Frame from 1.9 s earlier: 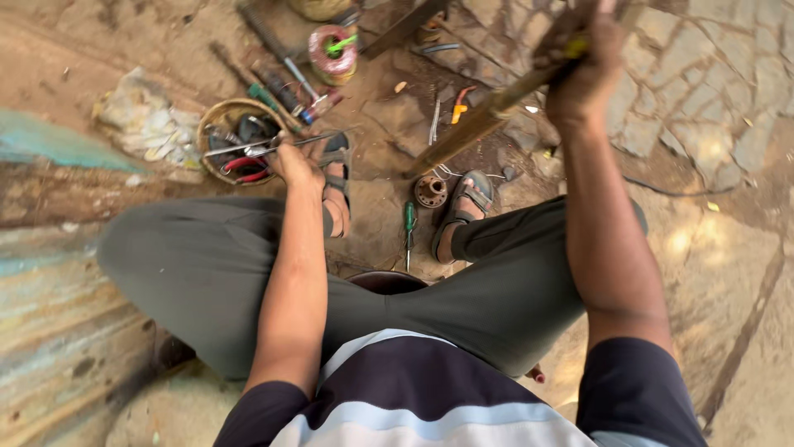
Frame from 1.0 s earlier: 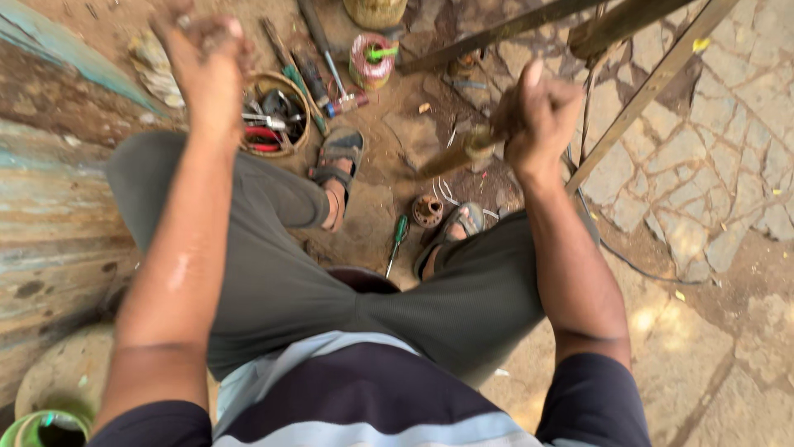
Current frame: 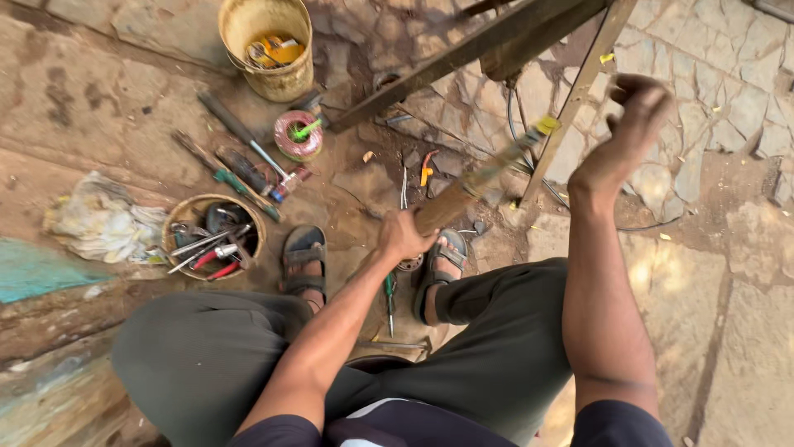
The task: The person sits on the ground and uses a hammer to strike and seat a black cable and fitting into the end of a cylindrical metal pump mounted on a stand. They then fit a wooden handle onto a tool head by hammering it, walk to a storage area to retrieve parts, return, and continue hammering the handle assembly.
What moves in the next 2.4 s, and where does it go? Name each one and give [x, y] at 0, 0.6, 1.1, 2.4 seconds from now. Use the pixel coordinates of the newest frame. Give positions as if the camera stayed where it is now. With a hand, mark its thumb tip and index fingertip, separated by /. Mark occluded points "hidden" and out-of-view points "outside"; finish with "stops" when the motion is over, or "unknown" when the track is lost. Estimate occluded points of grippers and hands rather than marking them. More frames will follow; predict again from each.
rusty rotor shaft with yellow-taped tip: [459, 195] [399, 185] [394, 197] hidden
left hand: [439, 228]/[423, 211] [406, 212]/[384, 209] [388, 210]/[358, 189] outside
right hand: [646, 97]/[623, 91] [436, 231]/[449, 205] [361, 267]/[370, 236] outside

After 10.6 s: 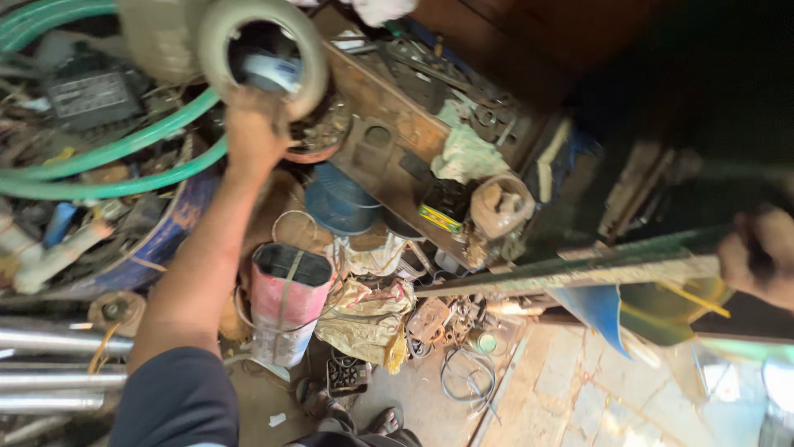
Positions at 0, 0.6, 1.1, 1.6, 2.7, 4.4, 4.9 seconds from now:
yellow woven sack with red print: [363, 318] [363, 318] [363, 318] [363, 318] [363, 318] [357, 326] [349, 326]
grey-green wide-mouth jar: [263, 52] [293, 63] hidden hidden hidden hidden hidden
left hand: [283, 109]/[280, 97] [271, 64]/[269, 21] [311, 391]/[302, 371] outside outside [375, 323]/[364, 319] unknown
right hand: [732, 241]/[746, 239] [717, 236]/[743, 219] unknown

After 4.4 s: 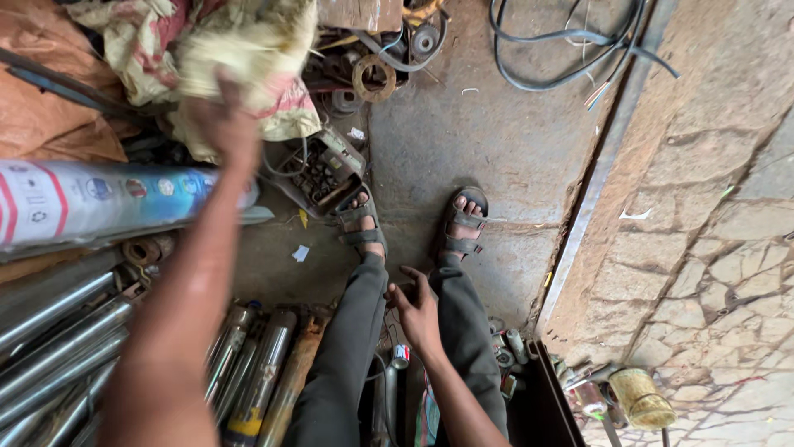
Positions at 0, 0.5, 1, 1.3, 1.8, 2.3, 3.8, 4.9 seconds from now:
dark round bushing: [424, 41] [424, 41] [424, 41] [424, 41] [424, 42] [456, 173] outside hidden
yellow woven sack with red print: [248, 68] [232, 84] [217, 99] [227, 81] [219, 90] stops
right hand: [392, 287]/[401, 270] [396, 289]/[405, 271] [394, 287]/[402, 270] [424, 216]/[430, 213] [419, 60]/[436, 31] [442, 176]/[450, 178] outside [394, 444]/[393, 410]

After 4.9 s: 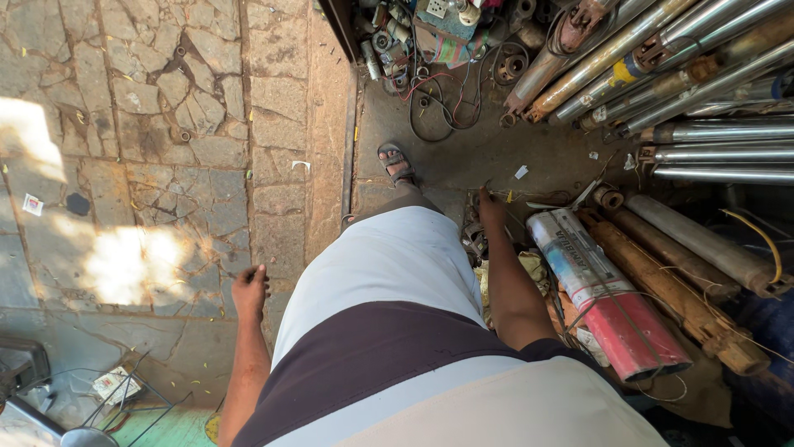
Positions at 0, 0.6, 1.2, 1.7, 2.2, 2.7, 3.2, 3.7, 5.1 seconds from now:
left hand: [263, 265]/[263, 267] [270, 257]/[271, 258] [272, 258]/[274, 258] [265, 256]/[268, 258] [267, 274]/[268, 274] [250, 245]/[256, 249] [202, 184]/[211, 191] [140, 132]/[148, 139] outside
right hand: [481, 182]/[476, 201] [487, 171]/[483, 192] [482, 174]/[487, 189] [463, 174]/[467, 194] [448, 177]/[463, 195] [439, 179]/[457, 198] [347, 78]/[375, 98] outside/[299, 20] outside

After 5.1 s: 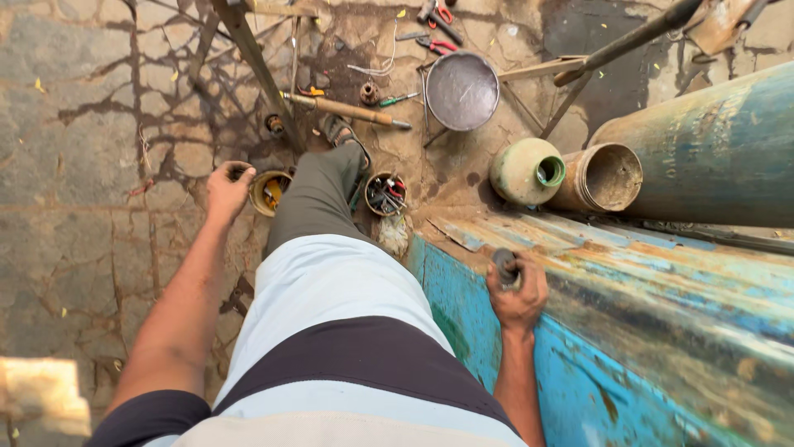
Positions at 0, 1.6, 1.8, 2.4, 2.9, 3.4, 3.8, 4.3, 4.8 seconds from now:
rusty rotor shaft with yellow-taped tip: [346, 109] [339, 109] [319, 105] [331, 98] [348, 118] [321, 109] [344, 115] [348, 127] [363, 149]
dark round bushing: [505, 267] outside outside outside outside [355, 24] [356, 81] [353, 105] [356, 119]
left hand: [254, 166]/[250, 164] [310, 90]/[312, 100] [294, 84]/[294, 97] [308, 67]/[314, 91] [346, 90]/[356, 98] [322, 82]/[328, 95] [345, 104]/[355, 104] [354, 132]/[366, 127] [374, 157]/[383, 150]
right hand: [495, 261]/[514, 263] outside outside unknown

